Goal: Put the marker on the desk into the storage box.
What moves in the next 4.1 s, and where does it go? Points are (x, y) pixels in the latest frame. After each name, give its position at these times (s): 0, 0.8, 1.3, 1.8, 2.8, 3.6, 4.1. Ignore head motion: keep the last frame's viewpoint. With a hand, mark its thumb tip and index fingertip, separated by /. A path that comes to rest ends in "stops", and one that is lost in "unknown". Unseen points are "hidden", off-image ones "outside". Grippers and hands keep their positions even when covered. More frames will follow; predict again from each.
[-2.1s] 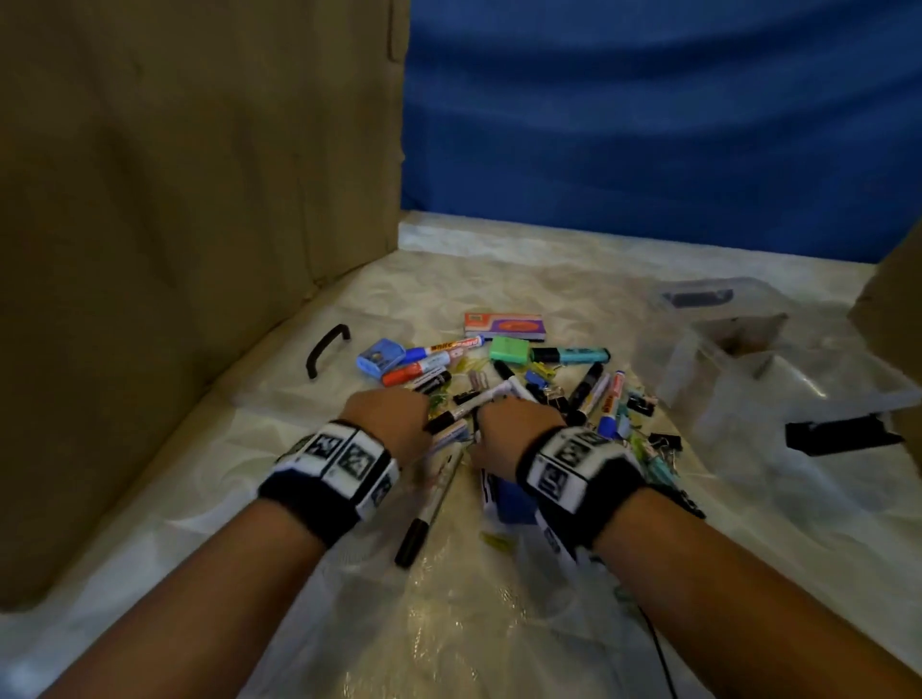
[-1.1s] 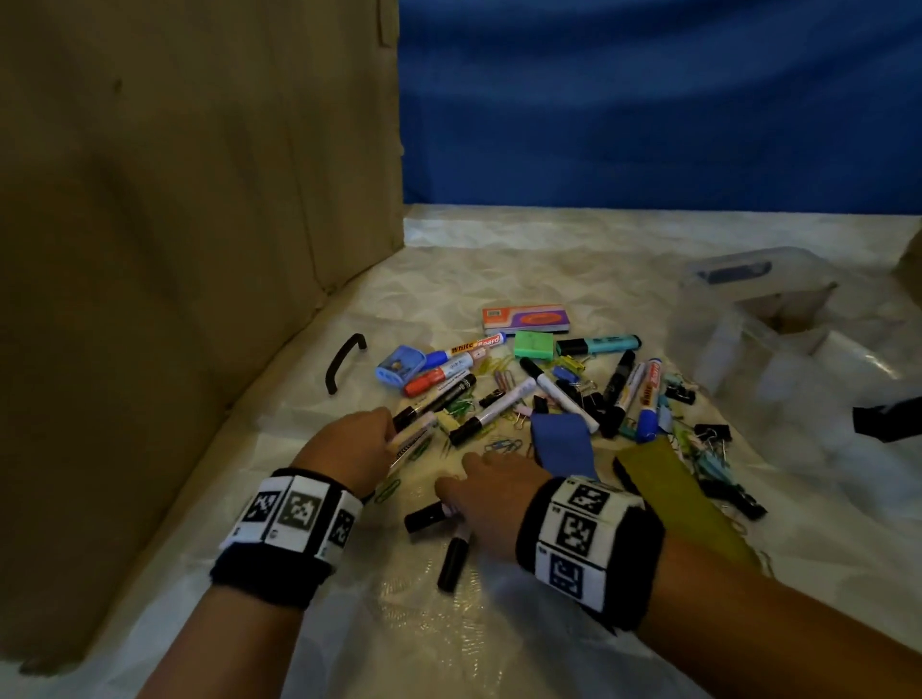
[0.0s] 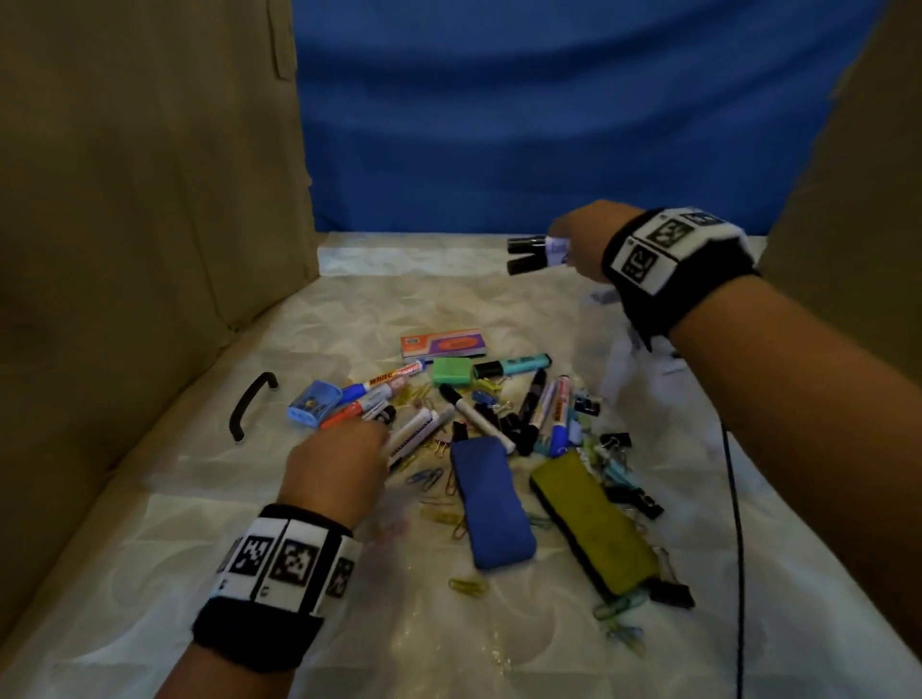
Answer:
bunch of slim white markers: (411, 435) (448, 420) (544, 326) (654, 287) hidden hidden hidden
pair of black-capped white markers: (475, 418) (475, 418) (475, 418) (475, 418) (475, 418) (475, 418) (410, 424)
left hand: (380, 446)/(385, 443) (456, 419)/(456, 410) (531, 334)/(528, 338) (630, 295)/(624, 297) (402, 407)/(406, 416) (356, 430)/(351, 412) (351, 441)/(346, 414)
right hand: (564, 256)/(563, 257) (659, 294)/(637, 266) (714, 336)/(737, 318) (729, 354)/(764, 322) (675, 343)/(677, 319) (451, 404)/(476, 405) (433, 435)/(412, 423)

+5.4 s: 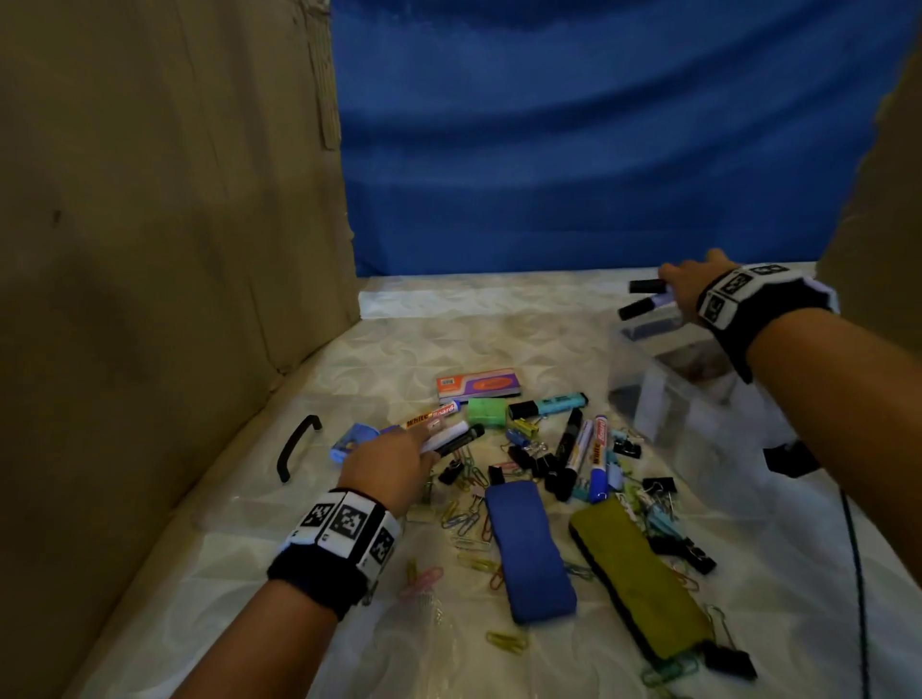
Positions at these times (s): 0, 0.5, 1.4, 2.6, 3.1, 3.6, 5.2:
pair of slim black and white markers: (449, 438) (466, 425) (557, 364) hidden hidden hidden hidden
black marker: (566, 440) (566, 440) (566, 440) (566, 440) (566, 440) (577, 416) (539, 335)
pair of blue-capped and black-capped markers: (591, 458) (591, 458) (591, 458) (591, 458) (595, 438) (599, 420) hidden
left hand: (436, 445)/(427, 431) (444, 444)/(442, 425) (541, 383)/(546, 362) (562, 372)/(563, 377) (574, 454)/(553, 444) (570, 439)/(551, 440) (540, 353)/(552, 308)
right hand: (669, 295)/(669, 286) (673, 331)/(661, 318) (733, 364)/(749, 354) (746, 370)/(759, 338) unknown

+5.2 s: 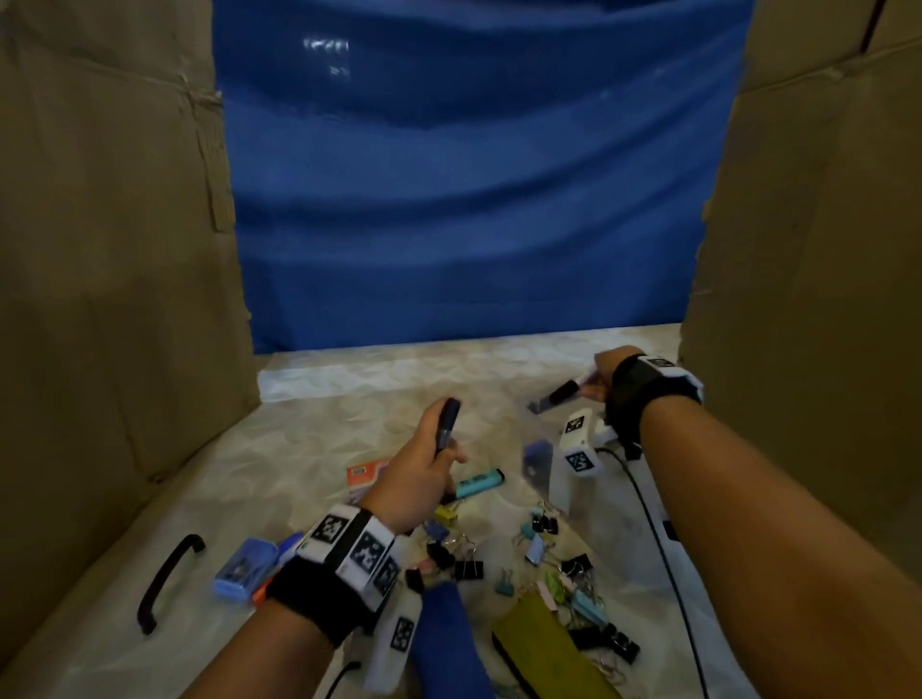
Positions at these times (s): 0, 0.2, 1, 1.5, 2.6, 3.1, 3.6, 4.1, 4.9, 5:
red-capped marker: (301, 566) (301, 566) (301, 566) hidden (326, 535) (251, 523) (185, 622) (334, 560) (424, 509) (420, 513)
blue-capped marker: (332, 525) (332, 525) (332, 525) (332, 525) (332, 525) (332, 525) (296, 549) (395, 432) hidden hidden
teal marker with black cap: (473, 486) (473, 486) (473, 486) (473, 486) (453, 502) (425, 461) (309, 529) (409, 410) (567, 420) hidden
black marker: (445, 428) (419, 432) (598, 393) hidden hidden hidden hidden hidden hidden hidden
left hand: (449, 444)/(457, 396) (428, 442)/(434, 396) (555, 385)/(562, 383) (518, 401)/(514, 393) (350, 523)/(329, 524) (256, 472)/(258, 479) (180, 559)/(186, 564) (325, 517)/(311, 523) (418, 501)/(401, 495) (414, 506)/(399, 495)

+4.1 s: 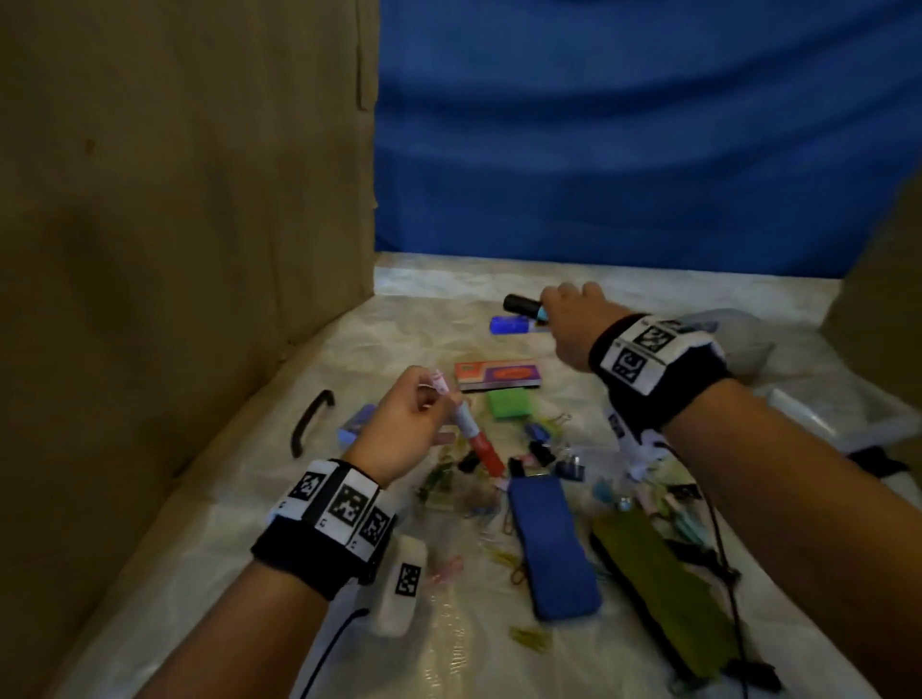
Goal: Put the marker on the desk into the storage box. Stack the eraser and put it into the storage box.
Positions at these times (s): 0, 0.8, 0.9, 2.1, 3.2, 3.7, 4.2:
blue eraser: (553, 548) (553, 548) (553, 548) (553, 548) (552, 551) (548, 510) (488, 460)
yellow eraser: (666, 591) (666, 591) (666, 591) (666, 591) (632, 556) (666, 524) (670, 485)
red-capped marker: (467, 425) (552, 400) (547, 403) (727, 344) hidden hidden hidden
teal marker with black cap: (536, 310) (687, 353) hidden hidden hidden hidden hidden
left hand: (456, 389)/(446, 390) (539, 393)/(523, 385) (535, 398)/(520, 385) (717, 330)/(715, 324) (594, 523)/(533, 454) (578, 490)/(538, 435) (481, 447)/(476, 405)
right hand: (560, 322)/(551, 306) (704, 350)/(695, 327) (729, 335)/(705, 319) (775, 386)/(834, 376) (601, 566)/(630, 504) (629, 488)/(661, 450) (663, 454)/(627, 454)

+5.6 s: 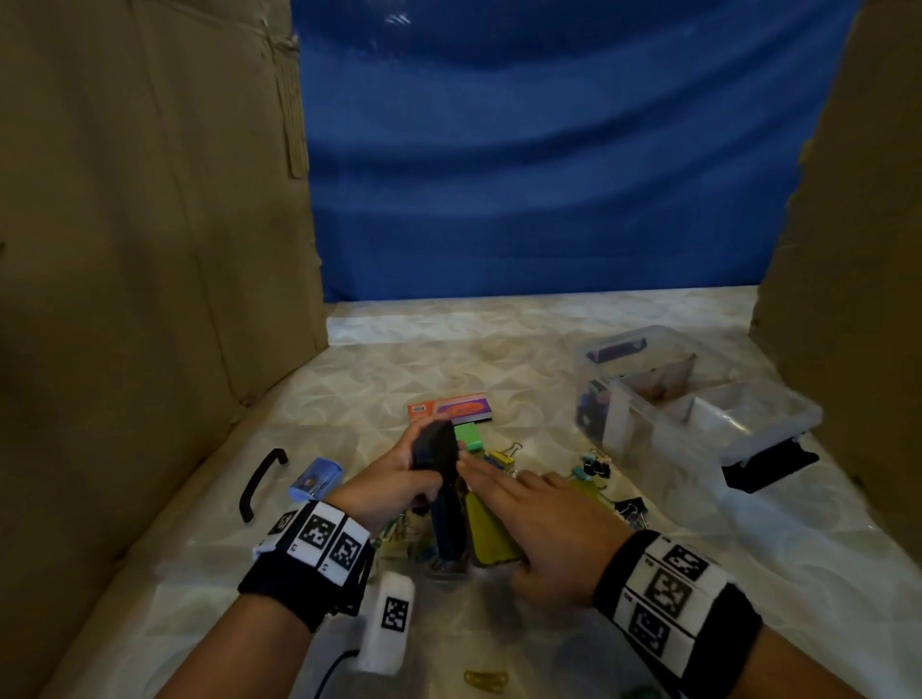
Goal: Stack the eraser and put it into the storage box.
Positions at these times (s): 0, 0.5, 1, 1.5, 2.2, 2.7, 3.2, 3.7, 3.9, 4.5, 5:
blue eraser: (441, 489) (439, 488) (447, 491) (449, 487) (460, 492) (432, 476) (453, 484) (434, 474) (431, 490) (475, 494) (444, 482)
yellow eraser: (497, 526) (494, 527) (514, 512) (548, 512) (632, 507) (632, 507) (632, 507) (632, 507) (584, 548) (505, 506) (453, 478)
left hand: (440, 494)/(455, 419) (426, 487)/(449, 415) (436, 493)/(451, 423) (440, 492)/(460, 415) (454, 493)/(470, 420) (421, 472)/(431, 408) (438, 487)/(462, 413) (423, 471)/(425, 404) (425, 481)/(420, 415) (502, 485)/(481, 428) (455, 455)/(454, 424)
right hand: (490, 565)/(455, 454) (485, 570)/(446, 466) (492, 559)/(478, 474) (472, 486)/(487, 491) (481, 468)/(488, 463) (517, 503)/(520, 494) (480, 476)/(472, 446) (507, 501)/(518, 468) (531, 460)/(540, 447) (511, 455)/(514, 434) (456, 469)/(448, 403)

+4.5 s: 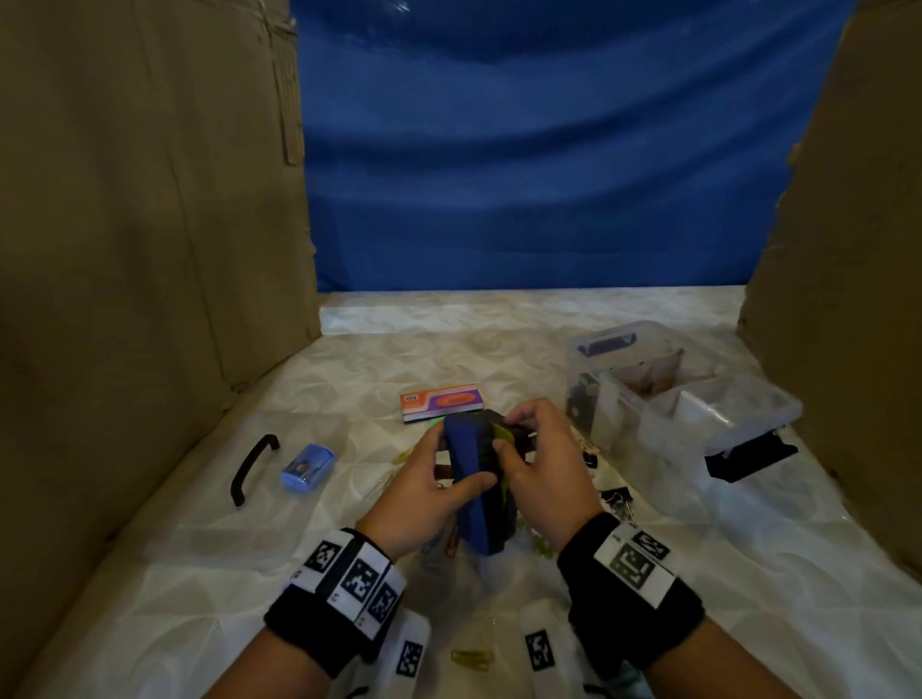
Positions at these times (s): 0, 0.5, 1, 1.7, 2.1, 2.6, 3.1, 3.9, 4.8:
blue eraser: (467, 480) (436, 468) (421, 486) (359, 504) (348, 508) (354, 478) (406, 486) (473, 445) (539, 387)
yellow eraser: (498, 476) (449, 447) (451, 470) (358, 469) (255, 424) (259, 399) (350, 447) (488, 440) (616, 341)
orange and purple eraser: (441, 402) (441, 402) (441, 402) (441, 402) (432, 405) (435, 363) (517, 426) (509, 416) (546, 344)
left hand: (493, 471)/(473, 415) (447, 441)/(447, 412) (431, 466)/(436, 435) (363, 476)/(343, 413) (360, 482)/(347, 430) (357, 455)/(343, 406) (410, 457)/(406, 407) (518, 450)/(488, 386) (530, 319)/(505, 318)
right hand: (502, 443)/(506, 422) (449, 454)/(442, 390) (478, 514)/(463, 429) (463, 442)/(460, 417) (428, 409)/(443, 385) (422, 383)/(447, 350) (517, 396)/(511, 422) (475, 504)/(491, 388) (581, 407)/(562, 344)

